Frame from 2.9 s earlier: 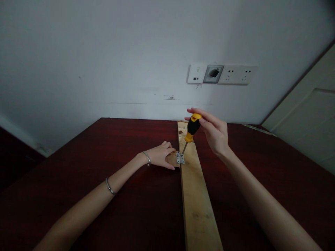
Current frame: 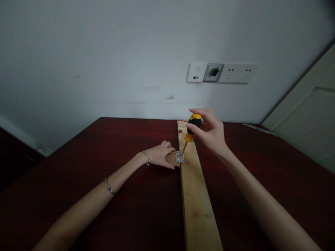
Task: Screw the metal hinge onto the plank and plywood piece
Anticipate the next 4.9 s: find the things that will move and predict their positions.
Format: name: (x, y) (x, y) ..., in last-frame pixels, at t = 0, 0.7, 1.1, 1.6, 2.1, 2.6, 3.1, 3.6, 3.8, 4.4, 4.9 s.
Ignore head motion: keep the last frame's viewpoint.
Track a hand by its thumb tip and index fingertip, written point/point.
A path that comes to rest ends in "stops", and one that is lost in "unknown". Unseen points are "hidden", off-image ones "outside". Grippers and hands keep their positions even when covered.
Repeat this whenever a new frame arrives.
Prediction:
right hand: (189, 125)/(189, 111) (197, 123)/(192, 109) (191, 124)/(191, 112) (194, 121)/(192, 113) (193, 122)/(193, 111) (198, 122)/(194, 113) (189, 127)/(192, 115) (196, 122)/(192, 112) stops

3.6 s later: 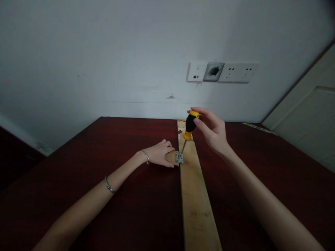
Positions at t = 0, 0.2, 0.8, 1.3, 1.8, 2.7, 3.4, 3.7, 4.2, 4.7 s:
right hand: (195, 120)/(191, 110) (193, 122)/(191, 112) (192, 122)/(190, 113) (193, 120)/(190, 113) (194, 119)/(190, 112) (195, 119)/(192, 112) (186, 125)/(190, 110) (191, 123)/(192, 110) (191, 122)/(191, 111) (193, 121)/(190, 110)

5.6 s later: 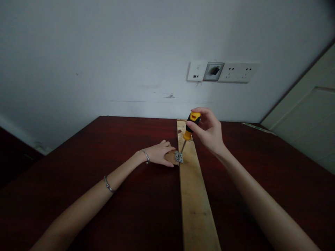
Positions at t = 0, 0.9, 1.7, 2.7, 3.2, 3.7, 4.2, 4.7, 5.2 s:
right hand: (188, 123)/(191, 112) (190, 122)/(192, 113) (194, 121)/(191, 110) (195, 119)/(190, 109) (194, 121)/(189, 110) (195, 119)/(190, 108) (196, 119)/(189, 110) (192, 124)/(191, 113) (191, 121)/(194, 113)

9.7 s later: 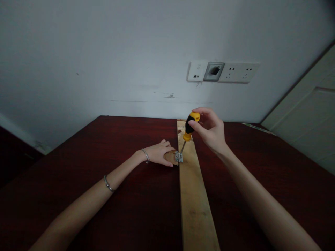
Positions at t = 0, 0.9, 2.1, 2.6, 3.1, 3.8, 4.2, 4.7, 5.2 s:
right hand: (190, 123)/(193, 113) (198, 119)/(192, 110) (198, 118)/(193, 110) (195, 120)/(191, 110) (195, 118)/(191, 110) (192, 124)/(194, 110) (189, 125)/(192, 111) (195, 121)/(192, 110) (191, 124)/(190, 111)

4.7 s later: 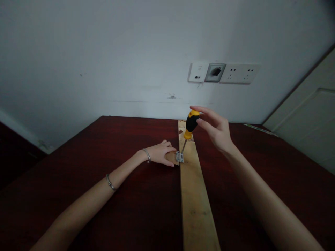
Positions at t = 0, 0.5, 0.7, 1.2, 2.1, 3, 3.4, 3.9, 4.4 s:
right hand: (196, 121)/(193, 110) (192, 124)/(191, 111) (189, 125)/(190, 112) (192, 124)/(191, 108) (197, 119)/(193, 108) (187, 121)/(185, 110) (195, 114)/(186, 109) (192, 116)/(186, 111) (188, 119)/(187, 113)

